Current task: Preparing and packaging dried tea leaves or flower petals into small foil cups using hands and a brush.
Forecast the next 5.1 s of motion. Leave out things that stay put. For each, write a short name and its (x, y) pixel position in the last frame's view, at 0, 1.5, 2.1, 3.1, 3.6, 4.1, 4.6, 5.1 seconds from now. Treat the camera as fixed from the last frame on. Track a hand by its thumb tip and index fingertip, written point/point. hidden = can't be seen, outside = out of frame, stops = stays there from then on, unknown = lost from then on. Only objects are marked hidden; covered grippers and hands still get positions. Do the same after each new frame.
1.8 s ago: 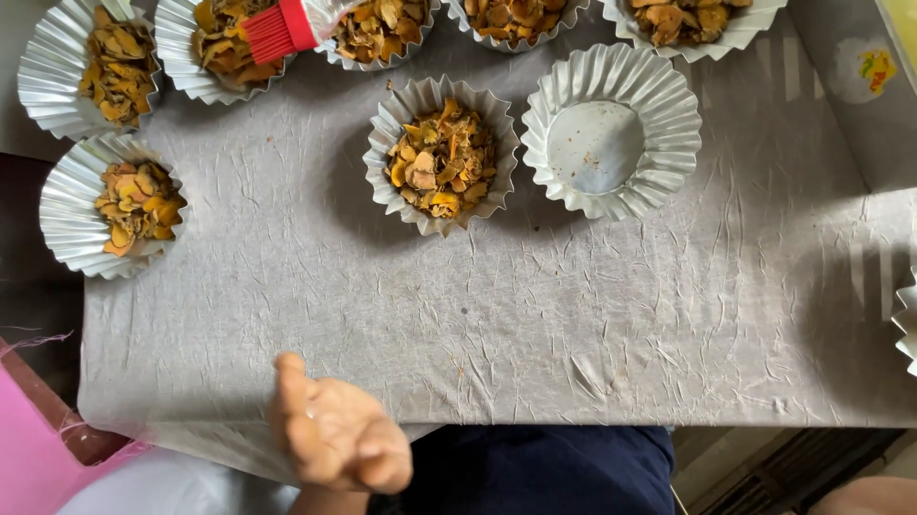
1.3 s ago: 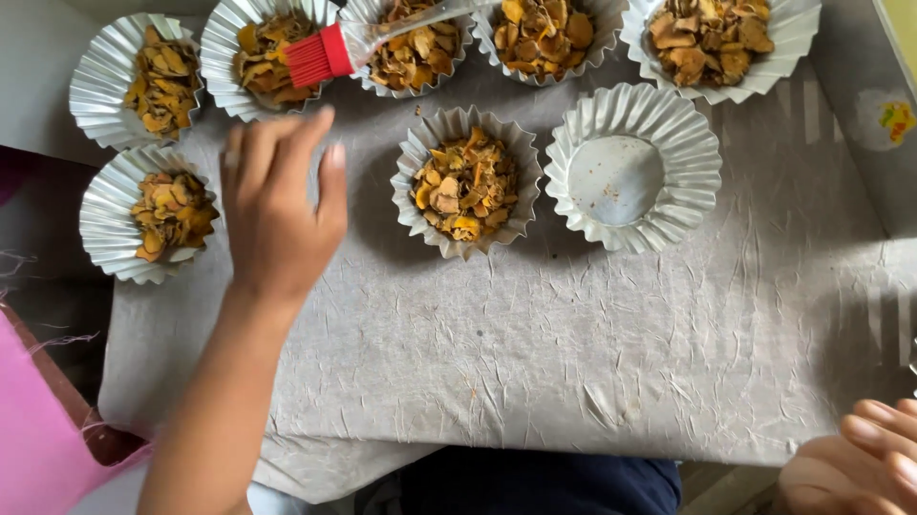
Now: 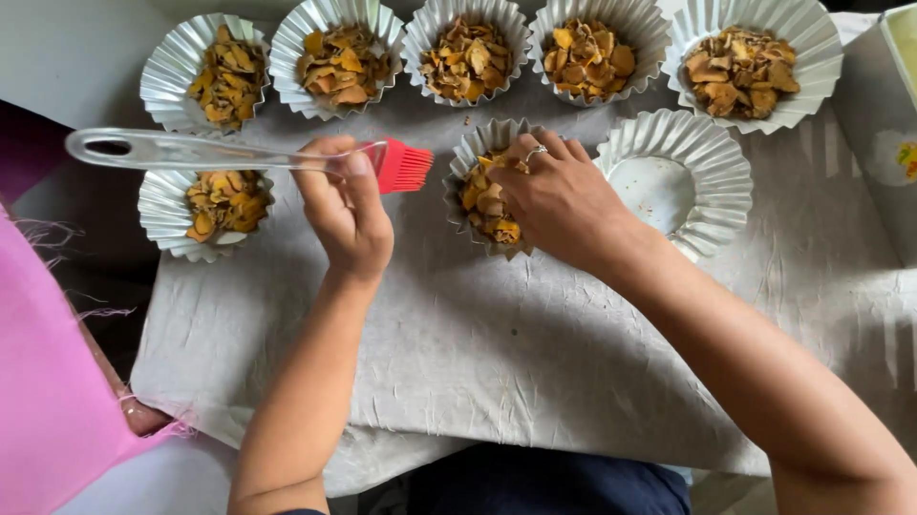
red silicone brush with clear handle: (251, 156) (386, 197) (361, 201) (402, 261) (403, 245) (407, 243) (410, 260) (454, 263)
large pale dried slice: (490, 199) (663, 172) (647, 184) stops
small orange dried slice: hidden hidden hidden (562, 169) (684, 189) hidden hidden hidden
thin orange dried slice: hidden hidden hidden hidden hidden hidden (557, 161) (578, 163)
left hand: (358, 161)/(351, 145) (476, 170)/(467, 151) (439, 163)/(419, 131) (488, 209)/(477, 178) (482, 193)/(466, 163) (479, 190)/(462, 158) (487, 219)/(477, 191) (517, 218)/(514, 195)
right hand: (507, 188)/(506, 185) (691, 179)/(703, 168) (612, 165)/(608, 145) (575, 169)/(567, 174) (707, 174)/(700, 179) (545, 203)/(557, 211) (570, 167)/(565, 180) (580, 174)/(567, 181)

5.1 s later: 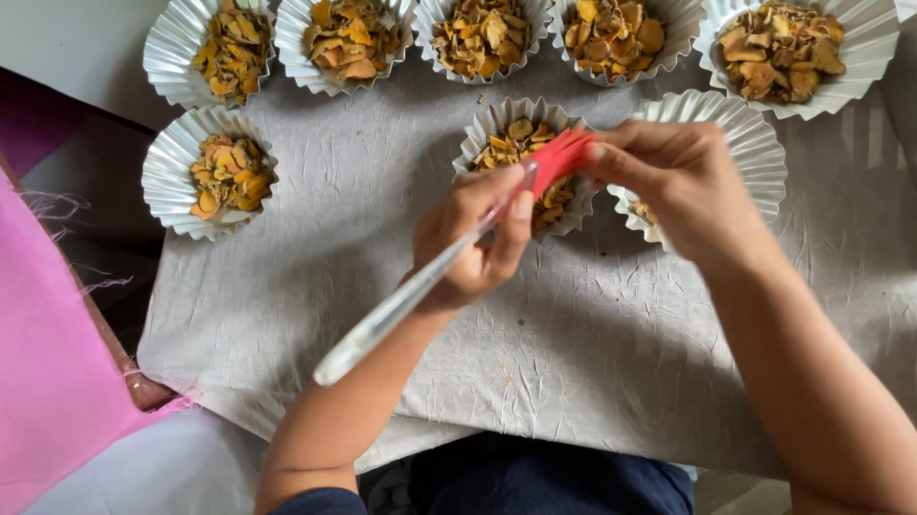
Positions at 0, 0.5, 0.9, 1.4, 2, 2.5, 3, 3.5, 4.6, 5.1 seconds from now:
red silicone brush with clear handle: (456, 252) (409, 237) (407, 234) (404, 243) (399, 222) (398, 221) (399, 224) (400, 222) (420, 217) (422, 251)
thin orange dried slice: (590, 149) (648, 208) stops
narrow orange dried slice: hidden hidden hidden (556, 159) (602, 155) hidden hidden hidden hidden hidden
left hand: (523, 206)/(521, 182) (491, 184)/(472, 153) (485, 182)/(469, 150) (488, 202)/(481, 175) (486, 177)/(479, 153) (483, 170)/(468, 142) (482, 171)/(469, 142) (482, 169)/(470, 144) (513, 187)/(507, 164) (514, 205)/(504, 175)
right hand: (593, 161)/(578, 168) (637, 165)/(622, 148) (528, 212)/(533, 220) (564, 183)/(542, 162) (616, 168)/(604, 148) (571, 184)/(561, 182) (563, 193)/(577, 192) (566, 197)/(581, 202) (561, 162)/(590, 151) (561, 158)/(583, 150)

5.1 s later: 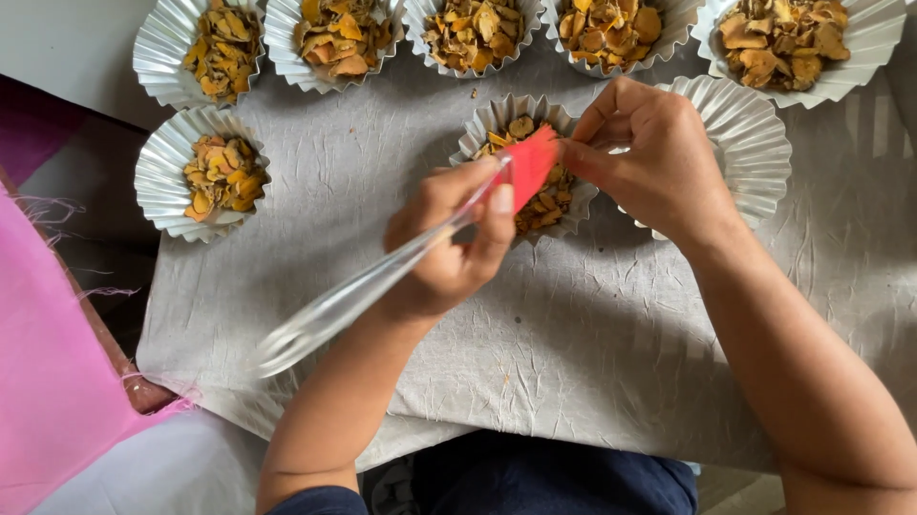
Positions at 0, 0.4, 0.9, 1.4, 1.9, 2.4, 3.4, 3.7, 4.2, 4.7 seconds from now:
red silicone brush with clear handle: (413, 250) (360, 224) (372, 224) (374, 232) (394, 250) (402, 213) (424, 241) (413, 243) (396, 222) (390, 226)
rounded orange dried slice: (556, 146) (694, 152) (706, 182) stops
broad yellow dried slice: hidden hidden hidden (560, 167) (564, 145) (689, 201) hidden hidden hidden hidden
tan dried slice: hidden hidden hidden hidden hidden hidden (566, 158) (562, 155) (673, 204) (673, 204)
left hand: (506, 202)/(495, 172) (466, 177)/(445, 142) (469, 171)/(446, 140) (477, 185)/(456, 149) (492, 203)/(478, 178) (500, 180)/(489, 149) (509, 198)/(492, 163) (497, 201)/(486, 168) (486, 174)/(463, 139) (479, 171)/(460, 142)
right hand: (556, 152)/(578, 144) (714, 130)/(729, 126) (541, 162)/(549, 162) (570, 156)/(554, 144) (576, 132)/(562, 134) (672, 156)/(677, 140) (561, 171)/(545, 144) (560, 168)/(549, 149) (675, 171)/(691, 166) (546, 175)/(549, 191)

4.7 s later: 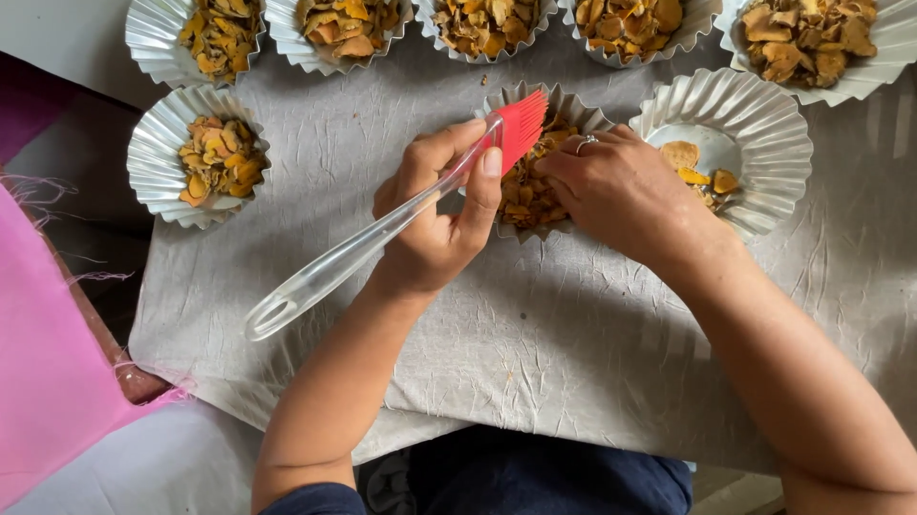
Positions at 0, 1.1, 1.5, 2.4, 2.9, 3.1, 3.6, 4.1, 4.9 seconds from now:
red silicone brush with clear handle: (398, 217) (421, 248) (421, 246) (413, 243) (454, 241) (428, 258) (421, 223) (415, 226) (415, 230)
golden dried slice: hidden hidden hidden (576, 160) (595, 134) (586, 127) (717, 181) hidden hidden
left hand: (493, 162)/(474, 131) (511, 181)/(492, 153) (511, 181)/(492, 148) (506, 199)/(492, 165) (536, 196)/(531, 167) (510, 201)/(504, 171) (509, 167)/(493, 139) stops
right hand: (557, 168)/(559, 185) (679, 136)/(677, 126) (600, 146)/(594, 134) (584, 170)/(580, 156) (595, 146)/(590, 141) (598, 137)/(603, 131) (731, 176)/(733, 178) (652, 140)/(653, 114) (555, 182)/(570, 182)

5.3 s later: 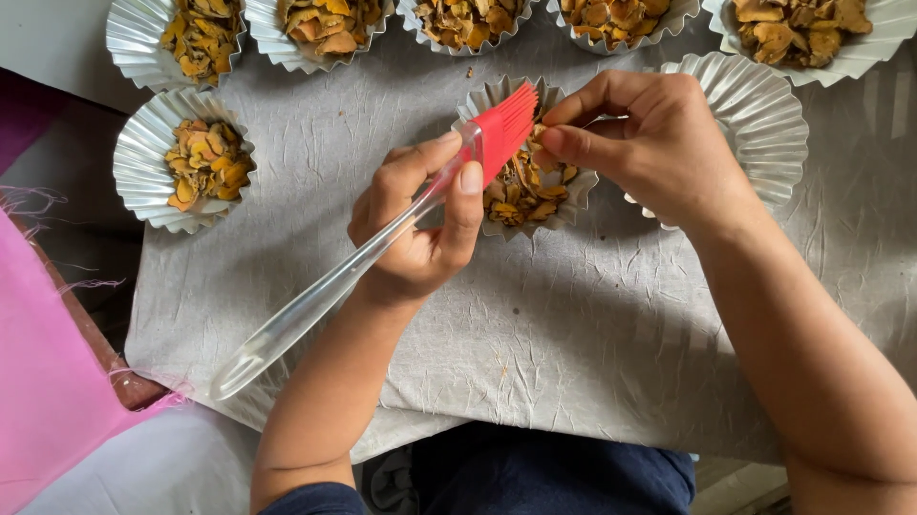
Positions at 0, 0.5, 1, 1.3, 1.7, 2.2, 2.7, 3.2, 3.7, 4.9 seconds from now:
red silicone brush with clear handle: (378, 243) (399, 230) (378, 189) (377, 153) (393, 158) (393, 163) (382, 172) (411, 215) (395, 194) (394, 199)
small fluted foil cup: (524, 156) (524, 156) (524, 156) (529, 158) (554, 160) (562, 163) stops
wide fluted foil cup: (715, 140) (715, 140) (715, 140) (715, 140) (741, 146) (750, 150) stops
small yellow dried slice: hidden hidden hidden hidden hidden hidden hidden (566, 125) (584, 131) hidden
left hand: (472, 177)/(447, 145) (491, 183)/(480, 152) (472, 143)/(463, 116) (460, 122)/(449, 96) (481, 133)/(471, 107) (480, 136)/(469, 106) (475, 138)/(465, 108) (503, 176)/(487, 137) (492, 156)/(478, 122) (487, 147)/(477, 117)
right hand: (543, 142)/(548, 130) (552, 140)/(554, 127) (682, 146)/(689, 117) (598, 168)/(611, 135) (624, 175)/(634, 144) (558, 160)/(565, 148) (555, 149)/(560, 141) (560, 134)/(559, 109) (590, 146)/(588, 119) (552, 214)/(562, 188)

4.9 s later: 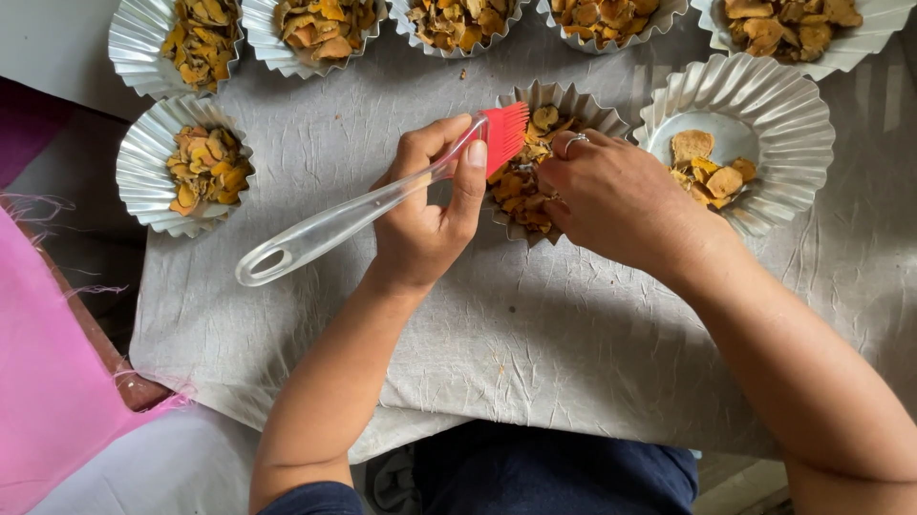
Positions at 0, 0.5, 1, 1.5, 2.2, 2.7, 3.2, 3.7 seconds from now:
red silicone brush with clear handle: (384, 197) (403, 201) (395, 198) (366, 189) (361, 196) (386, 222) (414, 221) (398, 222)
flat brownish dried slice: hidden (582, 148) (623, 109) hidden hidden hidden hidden hidden
curled orange dried slice: hidden hidden hidden hidden (544, 137) (580, 122) (663, 148) hidden
left hand: (475, 145)/(464, 115) (500, 180)/(494, 148) (493, 172)/(484, 134) (467, 155)/(453, 120) (461, 143)/(446, 112) (476, 182)/(465, 152) (504, 174)/(490, 145) (490, 168)/(470, 138)
right hand: (545, 211)/(555, 185) (575, 168)/(575, 158) (627, 124)/(644, 114) (664, 109)/(673, 114) (545, 156)/(544, 148) (597, 129)/(585, 120) (673, 169)/(670, 150) (556, 174)/(555, 138)

